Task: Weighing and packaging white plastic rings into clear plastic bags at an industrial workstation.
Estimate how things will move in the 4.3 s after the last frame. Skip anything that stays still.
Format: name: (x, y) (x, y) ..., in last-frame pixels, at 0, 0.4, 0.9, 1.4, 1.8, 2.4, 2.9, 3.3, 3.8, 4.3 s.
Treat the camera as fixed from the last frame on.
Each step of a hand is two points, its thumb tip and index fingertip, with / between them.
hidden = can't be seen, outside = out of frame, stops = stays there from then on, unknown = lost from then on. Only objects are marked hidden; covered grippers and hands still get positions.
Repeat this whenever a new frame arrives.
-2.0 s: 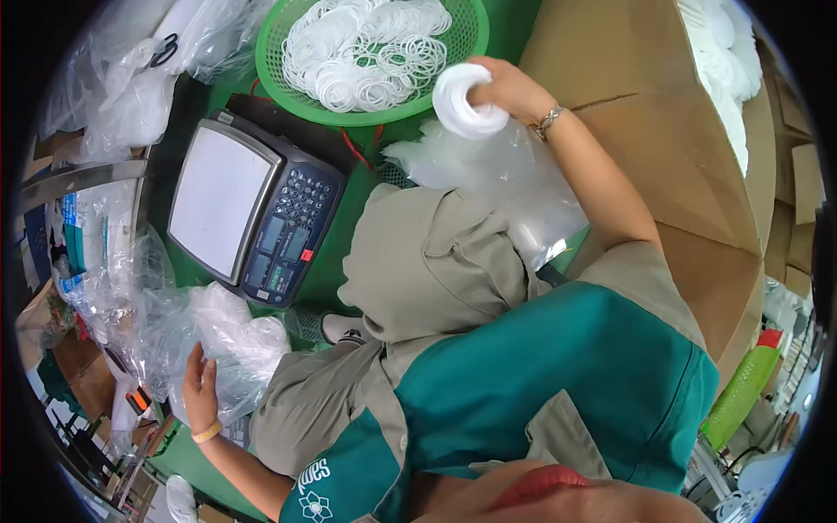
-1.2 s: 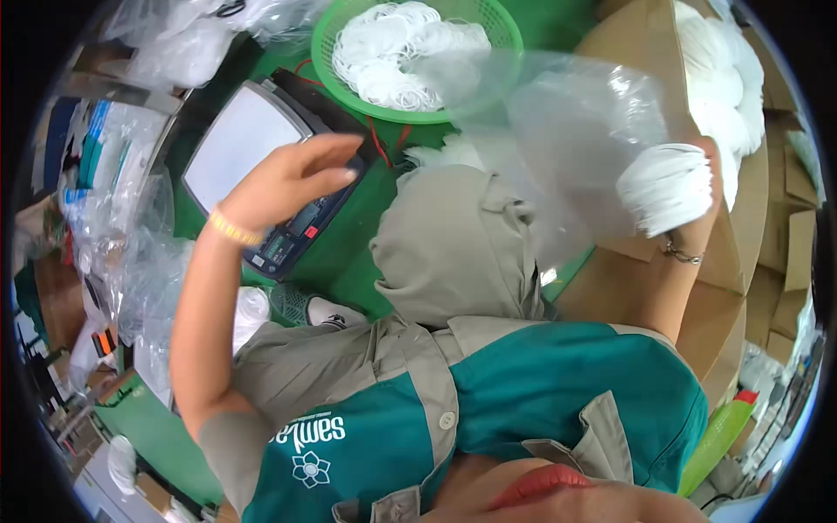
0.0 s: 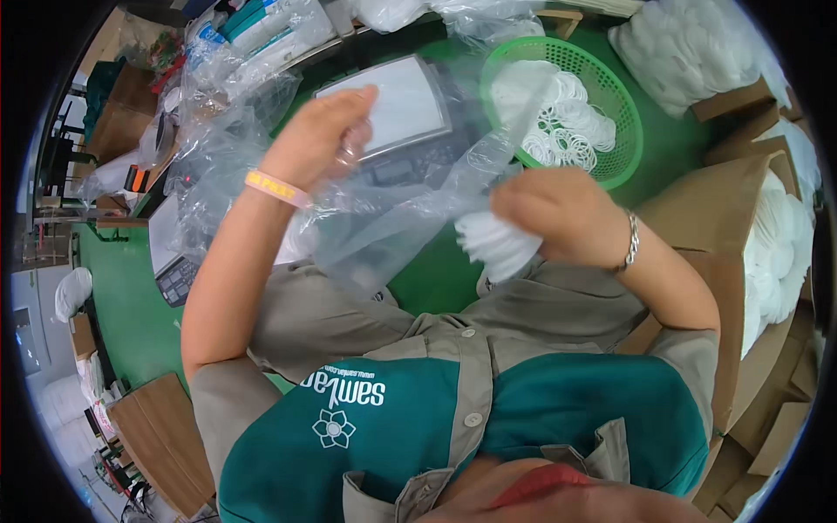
clear plastic bag: (412, 183) (430, 228) (434, 186) (414, 196) (429, 186) (453, 165) (469, 155) (385, 84) (370, 79) (375, 96)
bunch of white plastic rings: (497, 242) (448, 226) (452, 184) (443, 147) (444, 158) hidden hidden hidden hidden hidden
bunch of white plastic rings: hidden hidden hidden hidden (518, 110) (626, 94) (476, 93) hidden hidden hidden
left hand: (373, 91)/(373, 115) (390, 195)/(406, 195) (358, 167)/(371, 147) (357, 140)/(365, 101) (358, 145)/(363, 113) (390, 146)/(398, 86) (452, 113)/(437, 49) (242, 15)/outside (259, 47)/(283, 8) (208, 24)/(227, 1)
right hand: (523, 227)/(502, 210) (450, 229)/(438, 196) (521, 58)/(512, 63) (527, 95)/(561, 78) (520, 119)/(529, 97) (637, 101)/(639, 90) (490, 117)/(483, 83) (387, 26)/(369, 11) (402, 7)/(400, 5) outside

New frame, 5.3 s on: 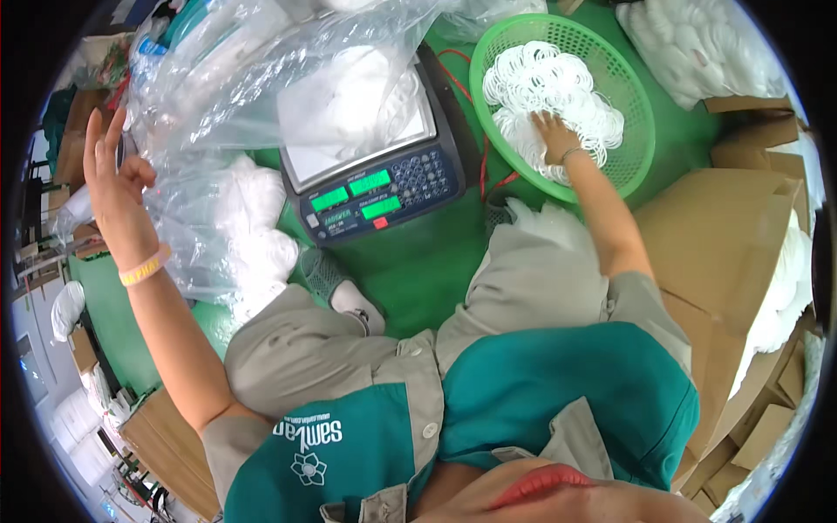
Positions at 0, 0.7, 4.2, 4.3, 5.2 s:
clear plastic bag: (320, 85) (320, 85) (222, 247) (215, 243) (215, 243)
left hand: (103, 135)/(103, 110) (118, 108)/(128, 77) (144, 272)/(145, 268) (149, 249)/(149, 246) (287, 402)/(276, 385)
right hand: (549, 161)/(537, 113) (590, 89)/(588, 82) (610, 291)/(611, 287) (627, 291)/(626, 286) (620, 269)/(611, 259)

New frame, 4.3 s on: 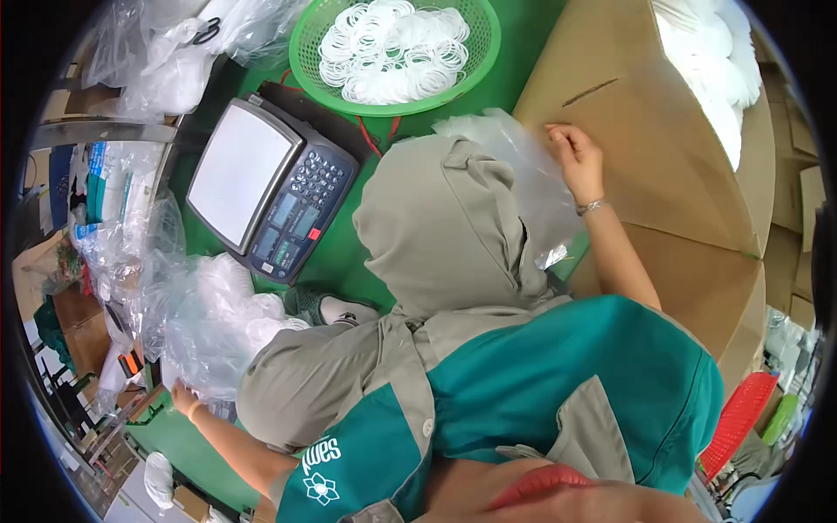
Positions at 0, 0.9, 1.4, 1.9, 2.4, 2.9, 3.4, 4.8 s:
clear plastic bag: (536, 183) hidden hidden outside (252, 149) (311, 277) (276, 221) (278, 176)
green plastic basket: (395, 42) (395, 42) (395, 42) (395, 42) (395, 42) (395, 42) (391, 47) (398, 59)
left hand: (176, 375)/(176, 374) (349, 432)/(335, 424) (223, 362)/(225, 348) (209, 202)/(194, 162) (162, 185)/(176, 209) (244, 283)/(229, 289) (239, 289)/(244, 277) (223, 250)/(199, 189)
right hand: (552, 138)/(550, 136) (547, 129)/(535, 128) (552, 129)/(548, 125) outside outside (378, 204)/(377, 192) (410, 134)/(412, 112) (462, 78)/(450, 59)

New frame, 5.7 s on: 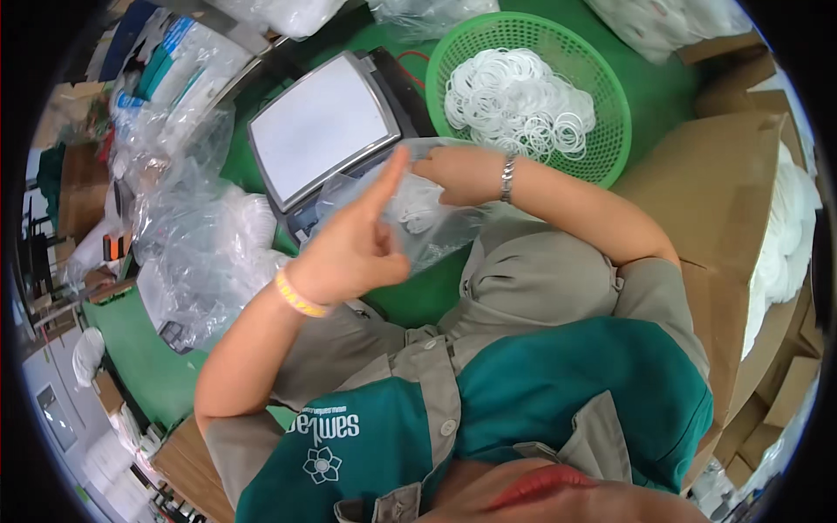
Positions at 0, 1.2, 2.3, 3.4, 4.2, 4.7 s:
clear plastic bag: (412, 209) (406, 186) (259, 140) (270, 118) (260, 141) (285, 145)
bunch of white plastic rings: (416, 203) (409, 181) hidden hidden hidden hidden
left hand: (396, 264)/(401, 153) (339, 244)/(337, 141) (105, 187)/(89, 123) (122, 113)/(93, 94) (94, 166)/(85, 142) (162, 232)/(128, 189)
right hand: (443, 188)/(425, 174) (570, 98)/(581, 89) (217, 82)/(203, 62) outside (523, 129)/(539, 117) (515, 126)/(533, 118)

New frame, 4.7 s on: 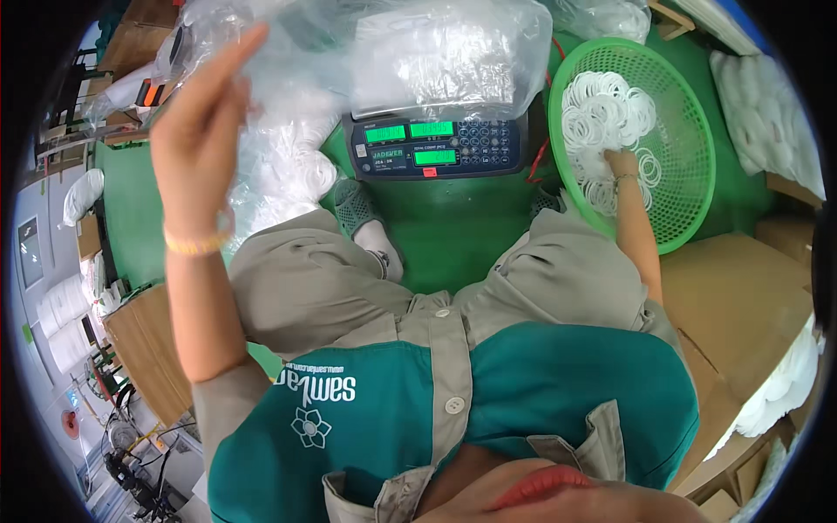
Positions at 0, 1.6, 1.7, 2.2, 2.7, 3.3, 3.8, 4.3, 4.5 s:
clear plastic bag: (432, 55) (407, 28) (406, 36) stops
bunch of white plastic rings: hidden hidden hidden hidden (615, 159) outside hidden hidden hidden

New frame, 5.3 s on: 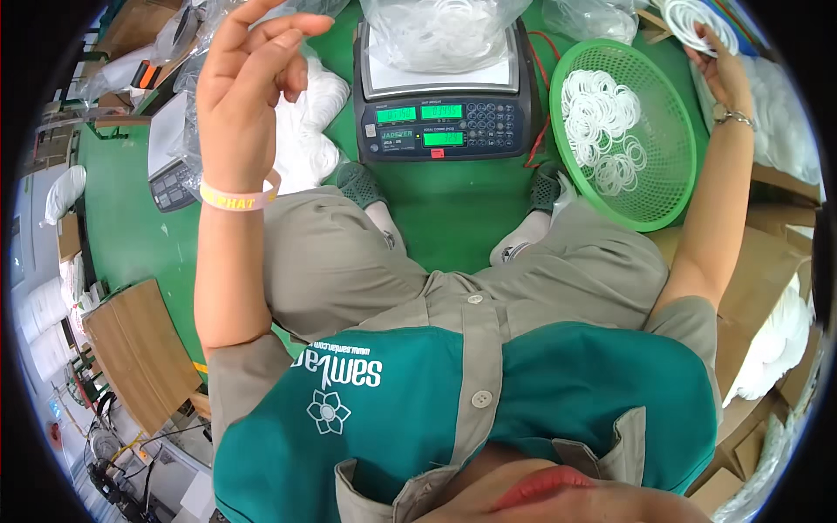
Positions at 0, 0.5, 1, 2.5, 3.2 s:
clear plastic bag: (438, 29) (438, 29) (438, 29) (440, 30) (422, 20)
bunch of white plastic rings: (697, 24) outside hidden outside (652, 93)
left hand: (287, 33)/outside (318, 50)/(323, 3) (287, 55)/(292, 8) outside outside

